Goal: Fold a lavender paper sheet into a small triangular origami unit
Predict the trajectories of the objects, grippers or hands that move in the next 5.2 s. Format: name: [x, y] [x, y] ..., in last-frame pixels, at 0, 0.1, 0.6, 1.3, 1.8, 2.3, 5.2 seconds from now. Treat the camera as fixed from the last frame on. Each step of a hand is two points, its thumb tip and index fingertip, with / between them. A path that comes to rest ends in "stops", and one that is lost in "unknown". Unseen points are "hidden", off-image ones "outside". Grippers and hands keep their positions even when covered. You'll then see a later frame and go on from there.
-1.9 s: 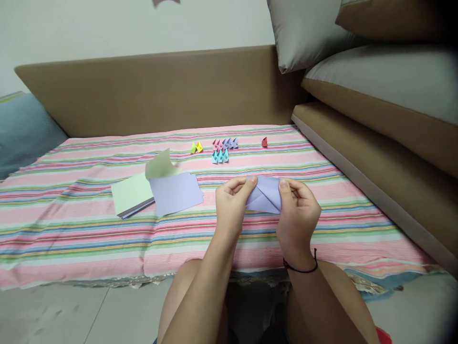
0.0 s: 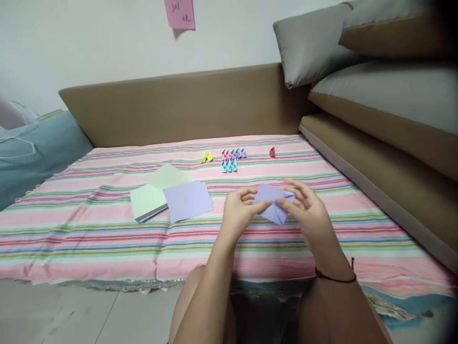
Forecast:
folded lavender origami paper: [273, 203] [268, 200] [264, 202] [256, 210] [256, 211] [254, 211] [258, 204]
left hand: [276, 203]/[267, 195] [271, 198]/[264, 191] [266, 199]/[259, 193] [255, 208]/[247, 201] [255, 209]/[247, 202] [257, 210]/[250, 203] [228, 185]/[232, 186]
right hand: [276, 199]/[283, 182] [270, 199]/[270, 191] [266, 196]/[263, 197] [264, 199]/[266, 208] [272, 199]/[269, 201] [255, 208]/[255, 207] [274, 193]/[267, 187]

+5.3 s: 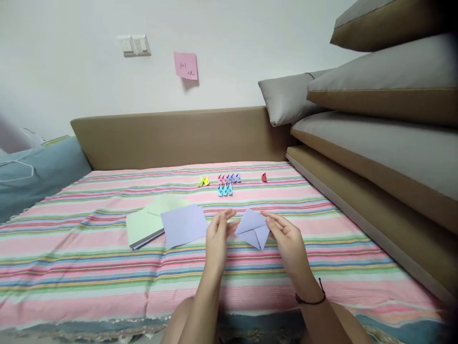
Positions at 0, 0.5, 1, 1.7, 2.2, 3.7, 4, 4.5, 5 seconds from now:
folded lavender origami paper: [253, 228] [249, 237] [255, 234] [252, 240] [248, 237] [249, 234] [251, 235] [251, 238] [250, 240]
left hand: [231, 212]/[232, 210] [252, 237]/[250, 235] [244, 235]/[240, 231] [253, 237]/[250, 235] [244, 232]/[242, 230] [247, 233]/[252, 227] [254, 237]/[254, 226] [252, 230]/[245, 218] [252, 229]/[251, 231]
right hand: [267, 217]/[261, 212] [250, 232]/[252, 219] [256, 229]/[258, 218] [258, 236]/[258, 219] [266, 234]/[261, 216] [262, 238]/[262, 235] [262, 231]/[267, 232] [258, 234]/[264, 233] [258, 236]/[263, 234]

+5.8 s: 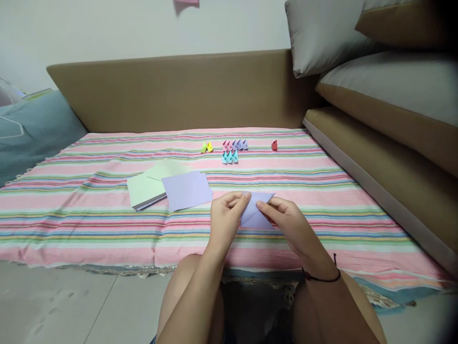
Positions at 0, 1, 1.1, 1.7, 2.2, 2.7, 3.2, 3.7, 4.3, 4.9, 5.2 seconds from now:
left hand: [252, 194]/[253, 200] [253, 194]/[254, 200] [253, 194]/[254, 199] [254, 194]/[256, 200] [254, 195]/[255, 202] [255, 195]/[258, 199] [260, 199]/[265, 199] [263, 198]/[260, 207] [249, 192]/[250, 200] stops
right hand: [256, 204]/[260, 214] [253, 207]/[255, 210] [253, 206]/[257, 212] [257, 204]/[258, 208] [257, 202]/[258, 210] [261, 200]/[263, 191] [264, 198]/[265, 201] [261, 200]/[263, 204] [247, 208]/[249, 219] [251, 206]/[250, 201] [255, 202]/[262, 210]

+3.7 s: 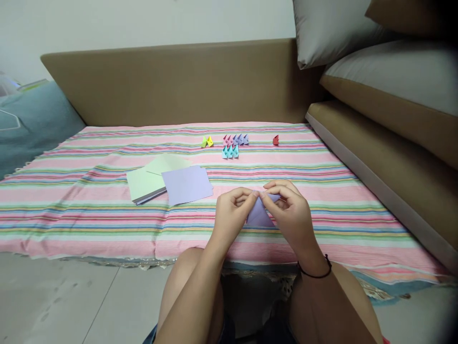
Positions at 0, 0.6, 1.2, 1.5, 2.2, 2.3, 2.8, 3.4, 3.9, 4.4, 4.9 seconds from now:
folded lavender origami paper: [258, 210] [255, 200] [255, 201] [256, 203] [257, 206] [256, 206] [254, 206] [254, 196] [248, 197] [250, 200] [243, 198]
left hand: [263, 193]/[260, 201] [249, 186]/[250, 194] [249, 186]/[251, 194] [251, 187]/[254, 194] [254, 188]/[254, 196] [254, 188]/[254, 196] [253, 189]/[253, 197] [263, 199]/[257, 195] [255, 201]/[252, 197] [255, 205]/[253, 201] [251, 202]/[250, 198]
right hand: [262, 194]/[263, 198] [246, 202]/[249, 213] [251, 200]/[250, 195] [255, 196]/[262, 204] [269, 189]/[268, 197] [271, 189]/[268, 196] [268, 194]/[263, 197] [259, 194]/[260, 194] [263, 196]/[258, 187] [260, 208]/[259, 210] [281, 204]/[279, 205]

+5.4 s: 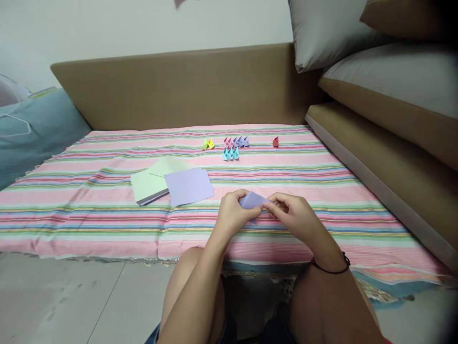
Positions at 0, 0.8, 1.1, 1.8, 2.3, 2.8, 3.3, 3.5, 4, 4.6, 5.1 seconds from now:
folded lavender origami paper: [253, 201] [251, 201] [240, 198] [246, 186] [238, 187] [244, 188] [250, 186] [253, 193] [242, 183] [244, 184] [243, 187]
left hand: [263, 208]/[258, 206] [258, 208]/[254, 203] [247, 204]/[244, 199] [241, 189]/[240, 188] [230, 184]/[226, 182] [245, 189]/[243, 177] [250, 193]/[250, 185] [246, 190]/[251, 190] [245, 188]/[219, 165] [247, 192]/[244, 181] [245, 193]/[243, 184]
right hand: [264, 203]/[267, 212] [258, 207]/[258, 211] [273, 199]/[270, 203] [254, 187]/[256, 186] [239, 192]/[243, 189] [244, 188]/[247, 183] [257, 190]/[259, 167] [265, 190]/[262, 166] [253, 186]/[256, 174] [256, 186]/[258, 189] [253, 187]/[257, 188]

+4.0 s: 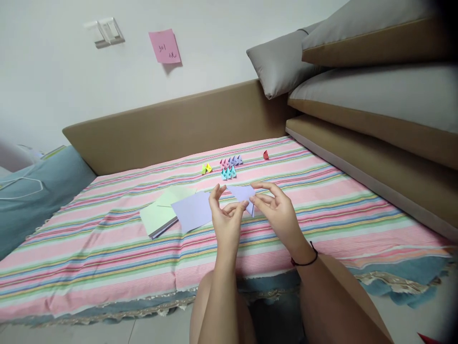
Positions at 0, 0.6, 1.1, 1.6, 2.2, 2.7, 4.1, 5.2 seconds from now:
folded lavender origami paper: [244, 197] [246, 197] [246, 200] [253, 190] [254, 193] [243, 197] [244, 202] [242, 209]
left hand: [247, 200]/[221, 185] [250, 203]/[246, 195] [248, 205]/[245, 197] [258, 208]/[246, 200] [257, 207]/[251, 197] [250, 205]/[241, 202] [250, 210]/[246, 204] [246, 206]/[239, 196]
right hand: [253, 197]/[254, 187] [256, 197]/[258, 199] [254, 198]/[258, 199] [261, 191]/[265, 192] [260, 192]/[265, 192] [250, 205]/[253, 194] [259, 205]/[261, 204] [253, 207]/[258, 207]

